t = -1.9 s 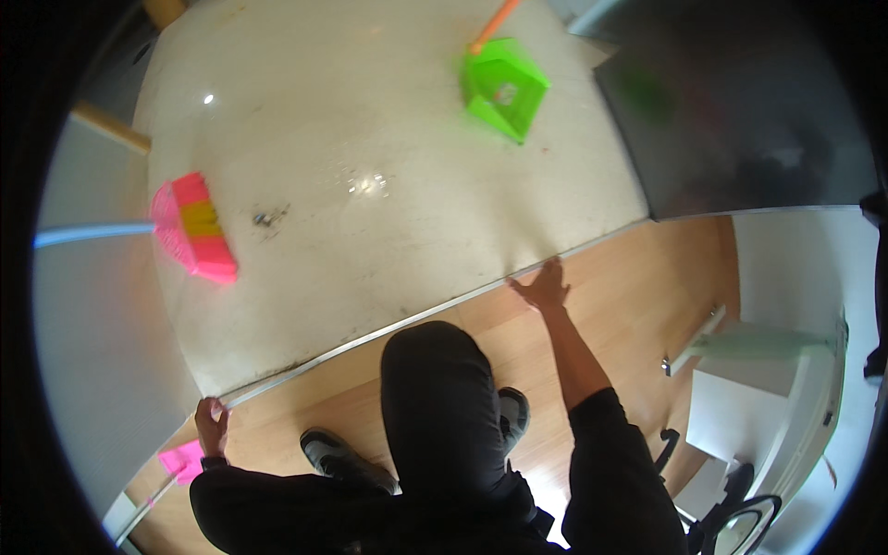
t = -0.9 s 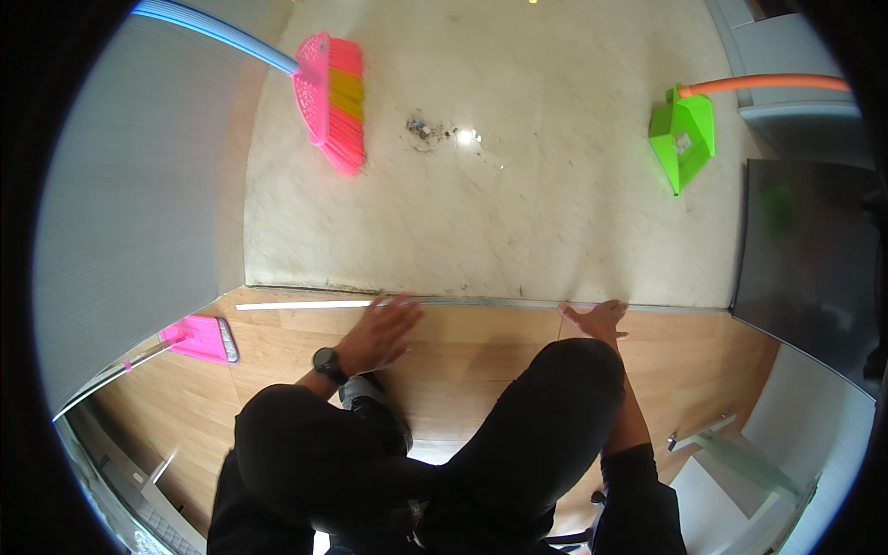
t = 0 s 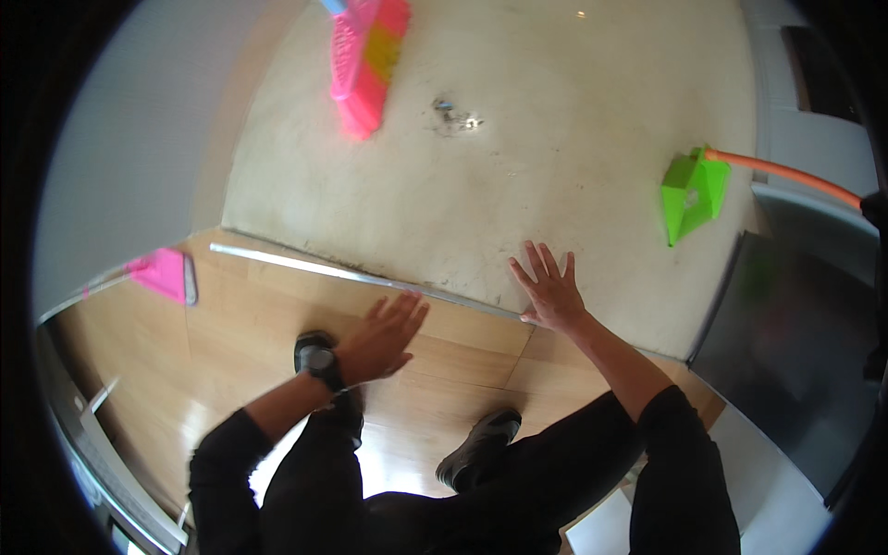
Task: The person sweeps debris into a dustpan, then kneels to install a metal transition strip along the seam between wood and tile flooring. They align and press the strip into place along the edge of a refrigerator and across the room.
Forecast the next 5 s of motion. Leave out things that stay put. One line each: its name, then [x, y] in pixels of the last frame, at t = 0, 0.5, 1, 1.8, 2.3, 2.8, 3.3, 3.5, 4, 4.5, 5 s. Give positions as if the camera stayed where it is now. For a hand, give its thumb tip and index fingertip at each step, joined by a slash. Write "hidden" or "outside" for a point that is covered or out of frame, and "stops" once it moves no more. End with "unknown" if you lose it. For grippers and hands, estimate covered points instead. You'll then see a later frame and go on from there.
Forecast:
long metal transition strip: [458, 300] [406, 305] [366, 325] [321, 317] [305, 315] [313, 298] [316, 294] [314, 292] [312, 292] [311, 292] [305, 284]
left hand: [410, 353]/[424, 305] [352, 274]/[333, 265] [361, 263]/[337, 262] [356, 261]/[345, 260] [336, 263]/[333, 261] [307, 243]/[301, 246] [302, 239]/[297, 242] [303, 249]/[300, 253] [303, 245]/[300, 252] [304, 242]/[290, 255] [311, 248]/[254, 235]
right hand: [527, 320]/[510, 257] [528, 318]/[496, 262] [517, 310]/[487, 252] [414, 278]/[392, 208] [411, 274]/[399, 201] [411, 273]/[397, 201] [409, 270]/[396, 202] [406, 271]/[395, 202] [398, 271]/[395, 201] [392, 268]/[396, 197] [372, 259]/[393, 187]

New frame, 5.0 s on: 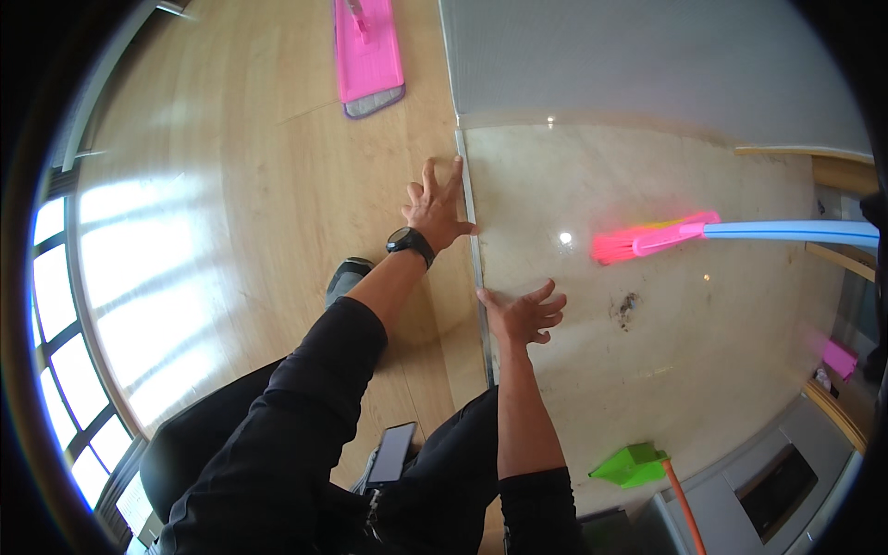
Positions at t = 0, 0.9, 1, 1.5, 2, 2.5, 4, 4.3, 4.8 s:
long metal transition strip: [481, 296] [482, 283] [484, 282] [485, 294] [488, 373] [503, 416] [462, 266] stops
left hand: [472, 236]/[457, 166] [452, 228]/[467, 166] [411, 232]/[438, 174] outside/[190, 522] unknown
right hand: [484, 294]/[552, 284] [484, 283]/[555, 278] [485, 284]/[553, 276] [514, 399]/[558, 391] [494, 393]/[545, 389] [486, 453]/[516, 456] [487, 465]/[504, 461] [779, 404]/[711, 427] unknown

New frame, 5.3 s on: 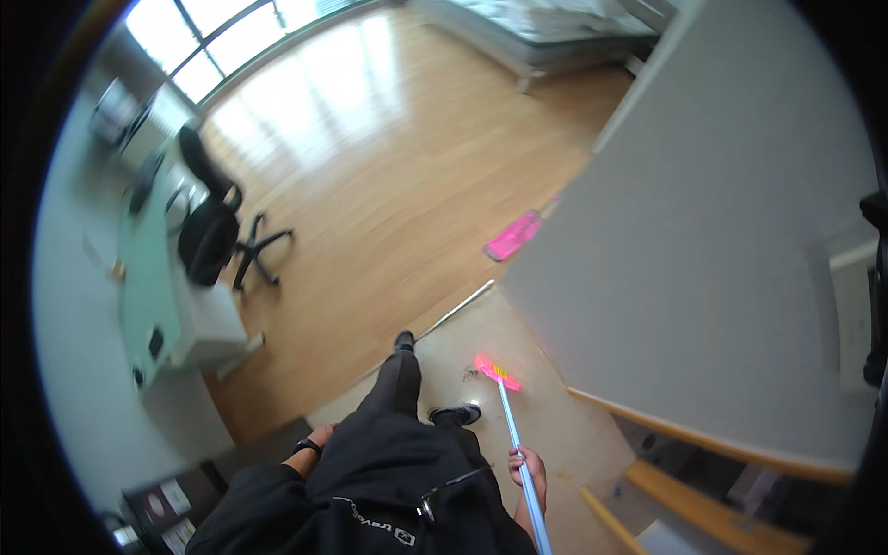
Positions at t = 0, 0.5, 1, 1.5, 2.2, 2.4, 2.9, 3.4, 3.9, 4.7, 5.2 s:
pink broom with blue handle: [512, 430] [486, 403] [428, 379] [514, 426] [529, 436] [503, 442] [389, 459] [454, 498] [357, 543] [448, 520] [461, 511]
green dustpan with orange handle: [402, 464] [402, 464] [402, 464] [402, 464] [405, 467] [407, 479] [443, 533] [465, 554] [468, 552] [478, 544] [454, 541]
left hand: [347, 434]/[342, 422] [339, 494]/[323, 486] outside [401, 552]/[388, 551] outside outside outside outside outside outside outside
right hand: [519, 447]/[515, 449] [471, 440]/[473, 435] [410, 405]/[411, 398] [540, 485]/[540, 470] [547, 485]/[545, 474] [541, 503]/[539, 489] [429, 489]/[431, 486] [522, 540]/[530, 537] outside outside/[504, 549] [498, 547]/[503, 543]

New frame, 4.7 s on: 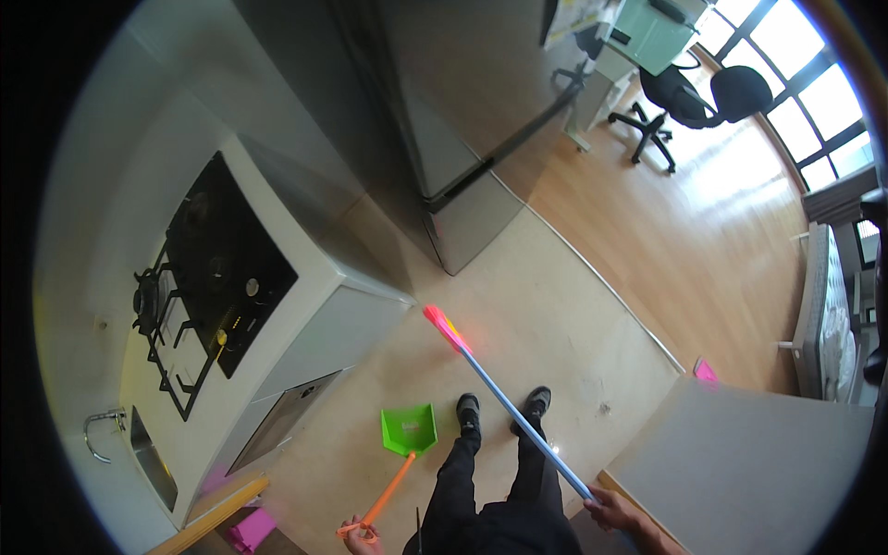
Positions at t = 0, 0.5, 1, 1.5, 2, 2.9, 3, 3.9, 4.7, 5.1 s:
pink broom with blue handle: [504, 400] [527, 413] [627, 454] [595, 475] [454, 526] [567, 390] [550, 401] outside [469, 482] [340, 514]
green dustpan with orange handle: [409, 433] [411, 403] [427, 396] [417, 401] [369, 432] [346, 474] [350, 481] [362, 500] [352, 517] [362, 549]
left hand: [354, 526]/[348, 521] [327, 501]/[324, 493] [324, 452]/[325, 440] [288, 470]/[290, 458] [274, 479]/[272, 470] outside outside outside outside outside
right hand: [585, 501]/[581, 491] [560, 483]/[558, 484] [599, 518]/[602, 511] [562, 490]/[578, 489] outside/[439, 552] [547, 417]/[552, 414] [530, 438]/[536, 435] outside [557, 507]/[543, 494] [389, 526]/[383, 516]

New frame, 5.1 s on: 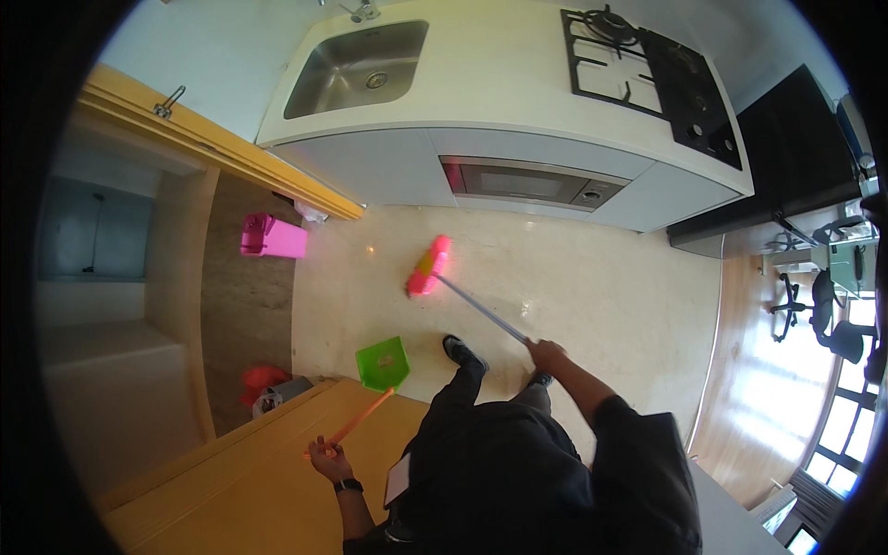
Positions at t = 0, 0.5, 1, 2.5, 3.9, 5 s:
pink broom with blue handle: [483, 309] [505, 312] [544, 292] [340, 306] [447, 279] [453, 353]
green dustpan with orange handle: [383, 366] [343, 359] [324, 309] [271, 313] [306, 285] [341, 264]
small pink trash bin: [273, 237] [273, 237] [273, 237] [273, 237] [273, 237] [295, 237]
left hand: [309, 442]/[311, 439] [274, 413]/[279, 413] [235, 365]/[238, 365] [204, 308]/[207, 308] [217, 279]/[220, 273] [292, 247]/[293, 234]
right hand: [534, 352]/[527, 342] [596, 366]/[598, 362] [523, 359]/[528, 358] [324, 362]/[333, 359] [401, 310]/[414, 308] [364, 404]/[369, 406]

